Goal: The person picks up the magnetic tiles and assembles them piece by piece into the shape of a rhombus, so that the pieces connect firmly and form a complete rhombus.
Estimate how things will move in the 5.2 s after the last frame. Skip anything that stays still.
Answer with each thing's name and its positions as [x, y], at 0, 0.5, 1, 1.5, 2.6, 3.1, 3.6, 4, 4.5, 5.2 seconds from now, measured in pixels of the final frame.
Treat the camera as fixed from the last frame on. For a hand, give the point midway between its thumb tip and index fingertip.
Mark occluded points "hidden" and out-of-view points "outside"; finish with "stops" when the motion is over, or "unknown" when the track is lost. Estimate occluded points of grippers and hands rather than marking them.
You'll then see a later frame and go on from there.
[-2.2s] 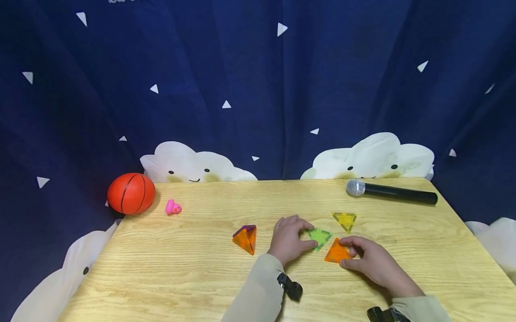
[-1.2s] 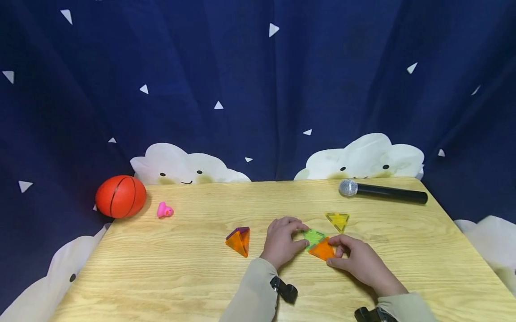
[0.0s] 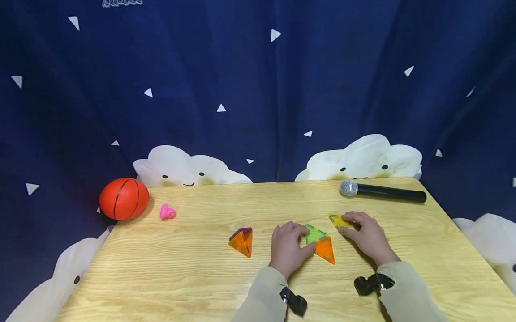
yellow triangular magnetic tile: [339, 222] [346, 238] [345, 245] [340, 250] [340, 251] [340, 251] [339, 250] stops
right hand: [341, 222] [347, 236] [346, 244] [344, 247] [349, 252] [348, 252] [348, 251] [348, 249] [352, 250] [353, 252]

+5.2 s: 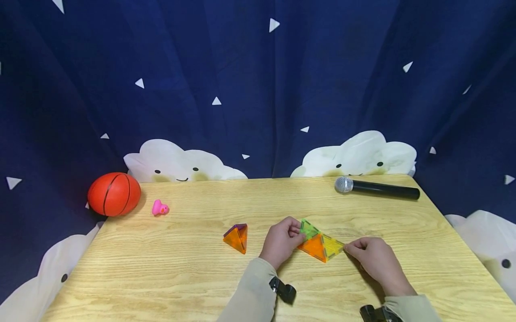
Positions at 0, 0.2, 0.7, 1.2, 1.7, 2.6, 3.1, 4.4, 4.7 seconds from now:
yellow triangular magnetic tile: [331, 246] [330, 247] [332, 246] [332, 246] [333, 247] [330, 243] [328, 241] [323, 240] [322, 240]
left hand: [306, 232] [306, 232] [306, 232] [307, 236] [306, 236] [305, 236] [308, 240] [310, 243] [306, 236]
right hand: [348, 249] [347, 247] [342, 247] [344, 247] [344, 249] [340, 239] [332, 243] [328, 247] [328, 248]

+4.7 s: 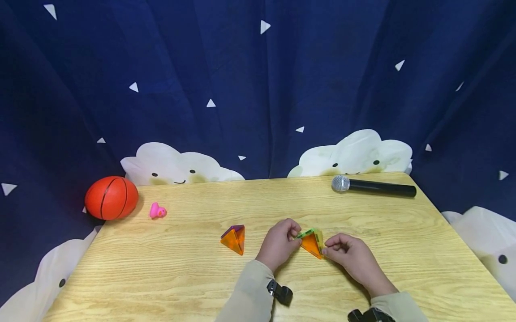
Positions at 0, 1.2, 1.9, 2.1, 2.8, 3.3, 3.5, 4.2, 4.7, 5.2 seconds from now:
green triangular magnetic tile: [306, 233] [321, 238] [320, 238] [320, 238] [320, 238] [320, 237] [321, 237] [313, 236] [303, 234] [296, 235]
orange triangular magnetic tile: [311, 245] [311, 249] [310, 248] [310, 248] [309, 247] [310, 246] [310, 246] [304, 244] [293, 243] [287, 246]
yellow triangular magnetic tile: [319, 240] [322, 249] [322, 249] [321, 249] [320, 249] [319, 249] [319, 249] [313, 248] [303, 246] [296, 249]
orange and purple magnetic tile pyramid: [235, 239] [235, 239] [235, 239] [235, 239] [235, 239] [235, 239] [235, 238] [240, 242] [251, 246] [264, 249]
left hand: [303, 236] [309, 241] [290, 245] [277, 244] [229, 230] [227, 232] [231, 234] [237, 240] [248, 243] [261, 247]
right hand: [325, 247] [324, 245] [324, 245] [324, 245] [324, 246] [324, 245] [324, 244] [320, 242] [311, 239] [305, 240]

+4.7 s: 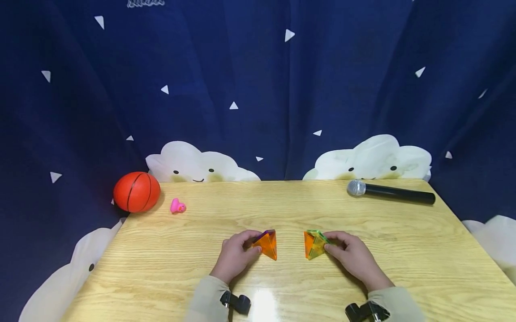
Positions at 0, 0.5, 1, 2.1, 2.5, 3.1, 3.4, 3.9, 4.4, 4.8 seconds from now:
green triangular magnetic tile: [318, 234] [311, 235] [304, 237] [300, 238] [305, 239] stops
orange triangular magnetic tile: [308, 243] [301, 245] [294, 248] [294, 249] [293, 249] [295, 250] [293, 252] hidden hidden hidden
yellow triangular magnetic tile: [318, 247] [311, 249] [304, 251] [301, 253] [303, 251] [305, 253] [303, 254] stops
orange and purple magnetic tile pyramid: [267, 243] [280, 247] [283, 248] stops
left hand: [264, 241] [277, 245] stops
right hand: [326, 240] [320, 241] [313, 243] [309, 243] [308, 246] stops

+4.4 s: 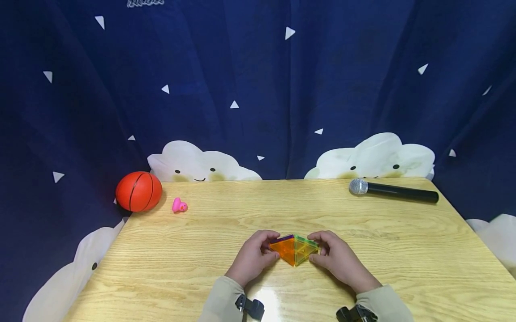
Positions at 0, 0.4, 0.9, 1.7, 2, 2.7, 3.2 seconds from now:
green triangular magnetic tile: [306, 240] [306, 240] [308, 241] [310, 241] [307, 233] [304, 226] [303, 221]
yellow triangular magnetic tile: [302, 252] [302, 252] [304, 252] [303, 250] [302, 243] [304, 236] [305, 231]
orange and purple magnetic tile pyramid: [284, 249] [285, 248] [286, 248] [288, 243] [287, 239] [288, 236] [290, 234]
right hand: [311, 246] [312, 247] [311, 248] [311, 245] [311, 239] [317, 229] [318, 225]

